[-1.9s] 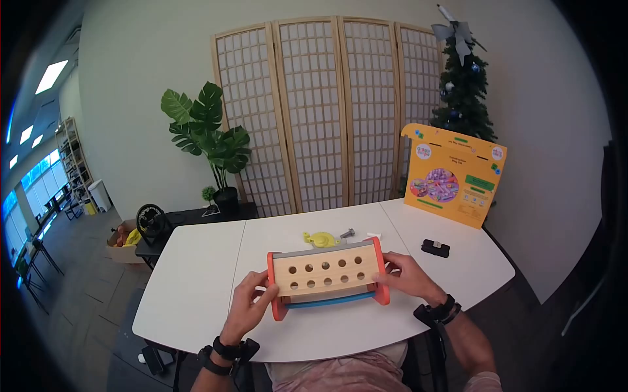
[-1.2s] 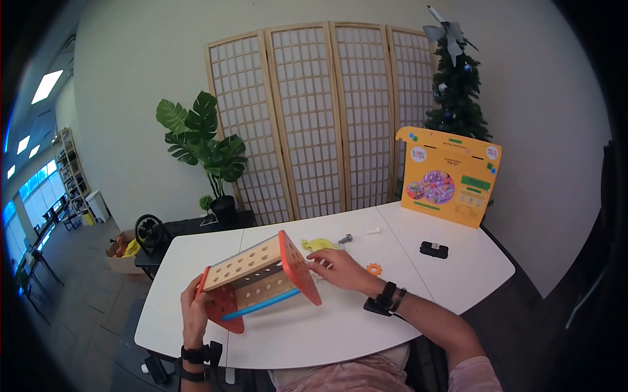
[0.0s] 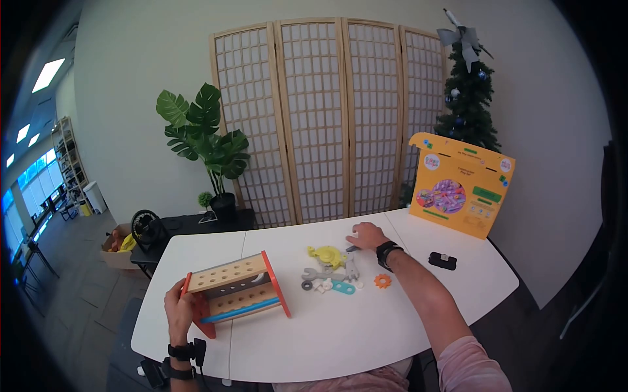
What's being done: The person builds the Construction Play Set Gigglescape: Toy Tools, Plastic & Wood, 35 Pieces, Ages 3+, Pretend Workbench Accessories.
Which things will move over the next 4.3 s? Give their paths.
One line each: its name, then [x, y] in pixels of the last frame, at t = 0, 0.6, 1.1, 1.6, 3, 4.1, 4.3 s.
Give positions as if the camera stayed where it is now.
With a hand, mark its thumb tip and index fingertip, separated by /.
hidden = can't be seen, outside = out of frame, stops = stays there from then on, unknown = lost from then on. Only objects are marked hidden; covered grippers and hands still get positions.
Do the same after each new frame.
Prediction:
wooden toy toolbox with red ends and blue handle: [237, 292] [254, 288] [284, 281] [324, 274] stops
small black device: [443, 261] [443, 261] [443, 261] [443, 261] [443, 261] [477, 259] [482, 262]
gray toy wrench: [318, 274] [318, 274] [346, 287] [380, 286] [392, 282] stops
yellow toy tool: [327, 256] [326, 254] [345, 259] [386, 255] [413, 261] stops
teal strip with holes: [343, 287] [343, 287] [343, 294] [373, 294] [381, 287] [389, 287] [389, 287]
orange gear: [383, 281] [383, 281] [381, 283] [410, 284] [418, 284] stops
gray bolt: [352, 248] hidden hidden hidden [411, 249] stops
left hand: [189, 295]/[188, 276] [208, 287]/[209, 268] [235, 278]/[236, 259] [277, 266]/[274, 251] [278, 264]/[274, 249] [247, 309]/[235, 298] [272, 331]/[267, 320]
right hand: [347, 241]/[353, 232] [326, 261]/[337, 245] [340, 269]/[345, 247] [377, 265]/[385, 245] [394, 306]/[384, 299] [476, 265]/[473, 252] [436, 271]/[433, 263]

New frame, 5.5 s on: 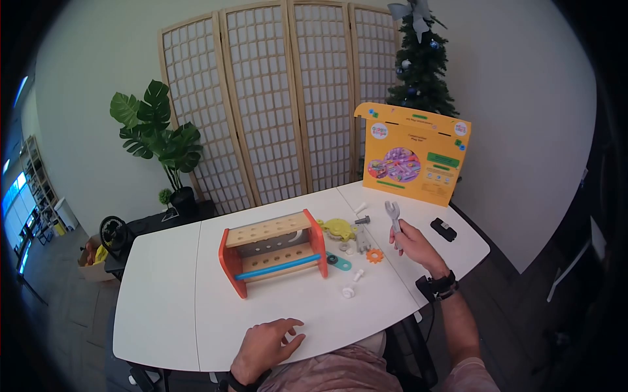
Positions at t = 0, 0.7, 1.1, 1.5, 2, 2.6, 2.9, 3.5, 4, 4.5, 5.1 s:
gray toy wrench: [394, 220] [344, 220] [359, 232] [360, 257] [361, 237] [379, 232] [380, 242] [389, 252] stops
left hand: [303, 335]/[300, 325] [298, 338]/[296, 328] [288, 338]/[286, 329] stops
right hand: [393, 233]/[393, 233] [349, 239]/[355, 226] [366, 249]/[371, 236] [369, 284]/[372, 264] [365, 257]/[369, 245] [377, 244]/[384, 238] [380, 252]/[387, 248] [395, 260]/[396, 263] stops

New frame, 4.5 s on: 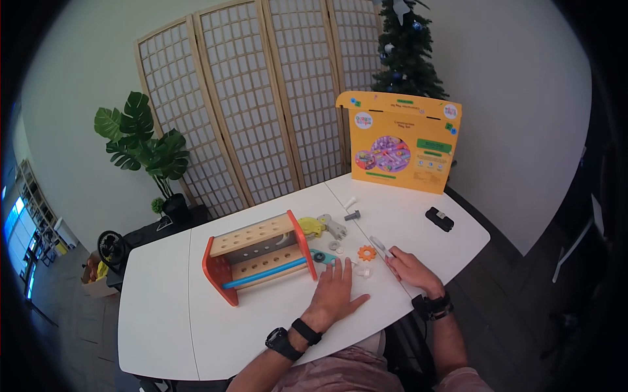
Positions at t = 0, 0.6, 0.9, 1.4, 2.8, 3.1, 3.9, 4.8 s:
gray toy wrench: [381, 248] [380, 248] [380, 248] [369, 265] [268, 312] [272, 312] [281, 318] [292, 335]
white nut: hidden hidden hidden hidden [360, 243] [374, 253] [308, 308] [295, 323]
left hand: [366, 293]/[346, 257] [349, 289]/[343, 272] [344, 286]/[338, 273] [346, 303]/[339, 288] [260, 321]/[266, 319] [263, 324]/[266, 319] [271, 331]/[270, 315] [289, 345]/[291, 332]
right hand: [388, 257]/[390, 262] [387, 258]/[389, 261] [388, 258]/[389, 261] [382, 274]/[377, 263] [363, 244]/[358, 238] [376, 257]/[371, 245] [319, 304]/[313, 305] [294, 328]/[292, 315]

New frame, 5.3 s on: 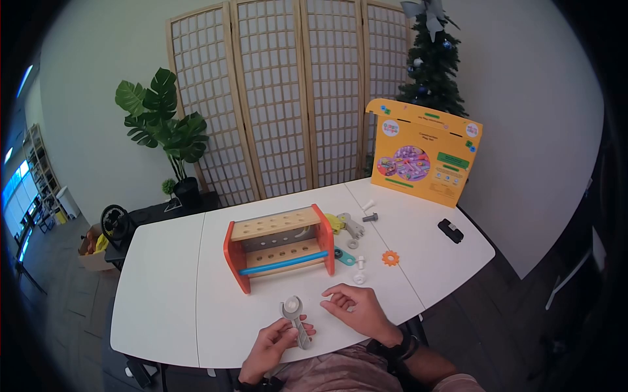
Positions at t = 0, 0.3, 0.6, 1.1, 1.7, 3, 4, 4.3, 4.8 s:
gray toy wrench: [296, 320] [289, 319] [289, 318] [288, 318] [288, 317] [288, 318] [270, 314] [281, 315] [297, 317]
white bolt: [359, 278] [359, 278] [367, 281] [377, 278] [369, 274] [359, 280] [341, 289] stops
white nut: [291, 306] [283, 302] [282, 302] [283, 301] [282, 302] [283, 302] [264, 299] [274, 301] [291, 303]
left hand: [297, 328]/[304, 318] [289, 324]/[297, 313] [288, 323]/[295, 313] [287, 323]/[295, 313] [287, 322]/[294, 312] [288, 323]/[294, 312] [270, 321]/[276, 310] [280, 323]/[285, 311] [298, 325]/[301, 313]
right hand: [325, 304]/[324, 291] [358, 281]/[363, 272] [369, 285]/[369, 278] [378, 280]/[378, 272] [374, 279]/[371, 269] [365, 281]/[362, 270] [345, 292]/[343, 284] [340, 297]/[340, 289] [330, 315]/[333, 307]

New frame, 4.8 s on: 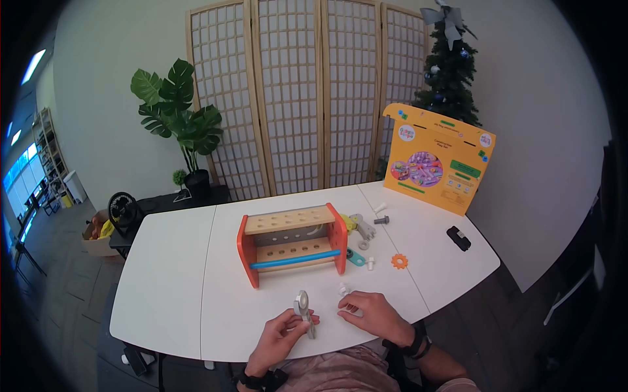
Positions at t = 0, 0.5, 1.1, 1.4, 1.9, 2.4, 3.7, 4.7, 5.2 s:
wooden toy toolbox with red ends and blue handle: [292, 243] [292, 243] [292, 243] [292, 243] [294, 243] [307, 241] [312, 241] stops
gray toy wrench: [306, 314] [315, 313] [339, 299] [339, 300] [369, 276] [401, 257] [335, 300] [319, 295] [291, 279]
white bolt: [344, 289] [344, 289] [344, 289] [344, 289] [344, 289] [344, 289] [277, 289] [238, 267] [257, 256]
white nut: [301, 300] [305, 299] [336, 275] [339, 277] [371, 250] [406, 231] [330, 279] [315, 275] [299, 262]
left hand: [307, 322]/[310, 311] [313, 319]/[319, 302] [322, 295]/[324, 280] [332, 285]/[333, 268] [308, 264]/[302, 249] [322, 257]/[322, 251] [273, 294]/[272, 282] [233, 269]/[235, 264] [251, 253]/[251, 248]
right hand: [339, 314]/[342, 306] [335, 315]/[317, 318] [348, 307]/[328, 307] [349, 307]/[330, 307] [376, 287]/[357, 284] [407, 268]/[390, 263] [344, 310]/[330, 309] [329, 304]/[317, 301] [296, 282]/[288, 281]

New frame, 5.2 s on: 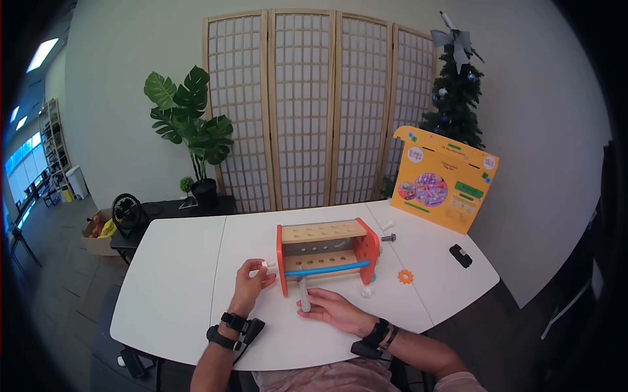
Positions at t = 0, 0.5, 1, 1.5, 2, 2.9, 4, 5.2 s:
gray toy wrench: [304, 291] [303, 280] [298, 279] [295, 288] [294, 281] [294, 281] [296, 280] [290, 277]
white nut: [313, 274] [299, 262] [293, 264] hidden hidden hidden hidden hidden
right hand: [310, 294]/[300, 293] [309, 284]/[300, 283] [302, 282]/[295, 278] [294, 282]/[289, 278] [296, 280]/[289, 276] [295, 281]/[290, 274] [299, 279]/[292, 275] [293, 282]/[288, 279]

